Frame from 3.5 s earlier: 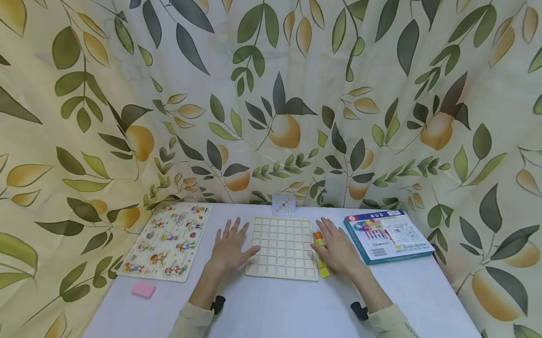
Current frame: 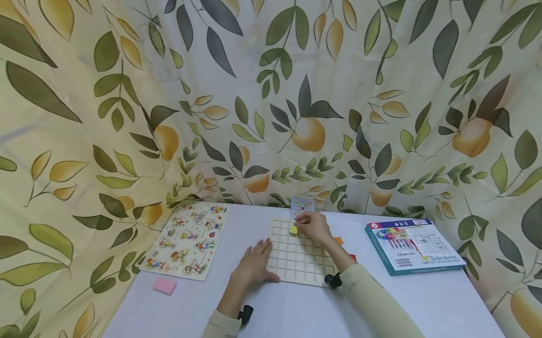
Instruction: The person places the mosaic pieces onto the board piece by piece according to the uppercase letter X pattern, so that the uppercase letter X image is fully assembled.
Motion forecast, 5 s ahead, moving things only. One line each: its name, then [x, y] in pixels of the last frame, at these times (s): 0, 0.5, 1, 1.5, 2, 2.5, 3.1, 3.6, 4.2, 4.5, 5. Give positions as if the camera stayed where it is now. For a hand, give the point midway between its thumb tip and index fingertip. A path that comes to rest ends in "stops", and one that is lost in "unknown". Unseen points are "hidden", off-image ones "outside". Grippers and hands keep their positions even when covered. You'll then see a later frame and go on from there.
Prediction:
yellow square mosaic tile: [340, 260] [340, 260] [340, 260] [340, 260] [340, 260] [340, 260] [340, 260] [340, 260] [330, 249] [319, 243] [303, 239]
right hand: [305, 222] [296, 222] [294, 225] [302, 225] [323, 231] [344, 248] [351, 259] [351, 256] [341, 242] [332, 236] [316, 231]

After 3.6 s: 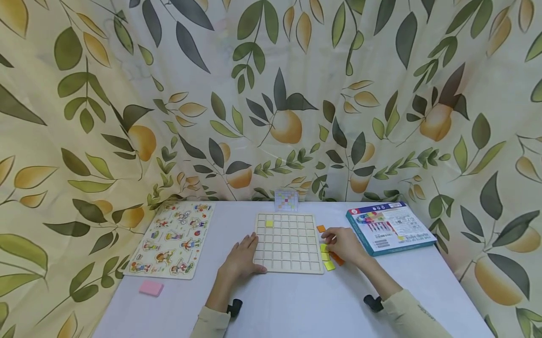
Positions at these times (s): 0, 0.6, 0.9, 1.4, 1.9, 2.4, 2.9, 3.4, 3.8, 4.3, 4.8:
yellow square mosaic tile: [324, 247] [313, 238] [303, 233] [287, 230] [278, 229] stops
right hand: [333, 243] [323, 230] [315, 225] [299, 222] [290, 223] [287, 225] [286, 229] [295, 228] [315, 231] [335, 235] [345, 240]

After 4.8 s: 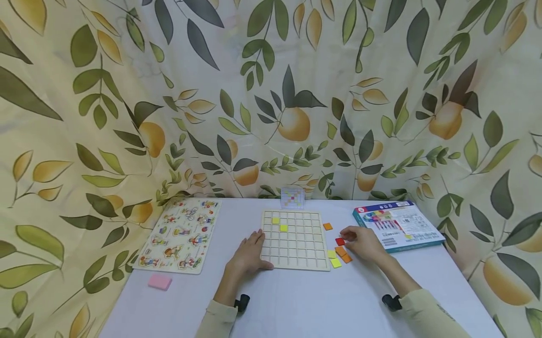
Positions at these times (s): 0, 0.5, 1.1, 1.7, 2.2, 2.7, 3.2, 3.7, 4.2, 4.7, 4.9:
red square mosaic tile: [340, 241] [341, 239] [338, 236] [315, 231] [299, 230] [293, 234] stops
right hand: [351, 239] [351, 238] [349, 231] [325, 225] [310, 225] [303, 229] [303, 231] [303, 231] [314, 230] [331, 236] [335, 245]

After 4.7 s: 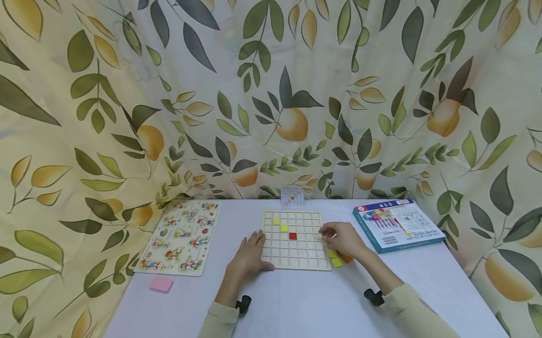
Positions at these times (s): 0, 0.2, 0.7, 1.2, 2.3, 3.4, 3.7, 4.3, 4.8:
yellow square mosaic tile: [333, 253] [333, 253] [332, 253] [333, 253] [305, 243] stops
right hand: [331, 236] [336, 244] [339, 251] [341, 247] [314, 237] [313, 239] [322, 242] [344, 260] [345, 260]

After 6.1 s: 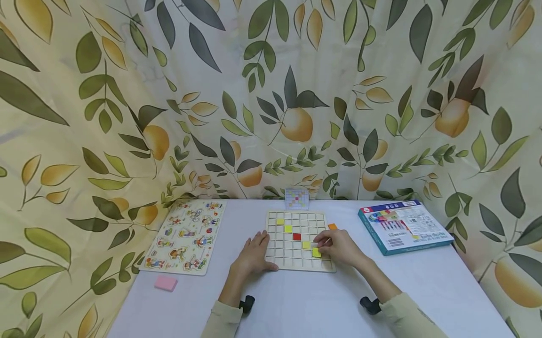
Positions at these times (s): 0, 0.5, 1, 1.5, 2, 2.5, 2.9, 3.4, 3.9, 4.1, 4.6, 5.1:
orange square mosaic tile: hidden hidden hidden hidden hidden [348, 254] [345, 250] [332, 239] [319, 227] [316, 225] [313, 223] [312, 223]
right hand: [326, 245] [325, 247] [322, 250] [326, 250] [344, 247] [357, 256] [354, 250] [341, 238] [328, 226] [325, 224] stops

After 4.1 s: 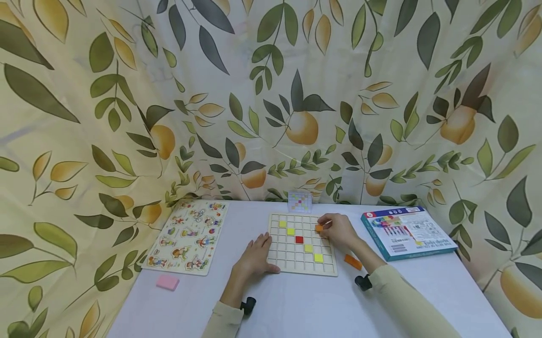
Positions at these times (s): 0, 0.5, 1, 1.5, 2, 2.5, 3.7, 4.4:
orange square mosaic tile: [350, 259] [350, 259] [350, 259] [350, 259] [350, 259] [349, 258] [317, 235] [308, 232]
right hand: [328, 227] [325, 225] [326, 225] [337, 230] [352, 252] [356, 255] [326, 230] [317, 228]

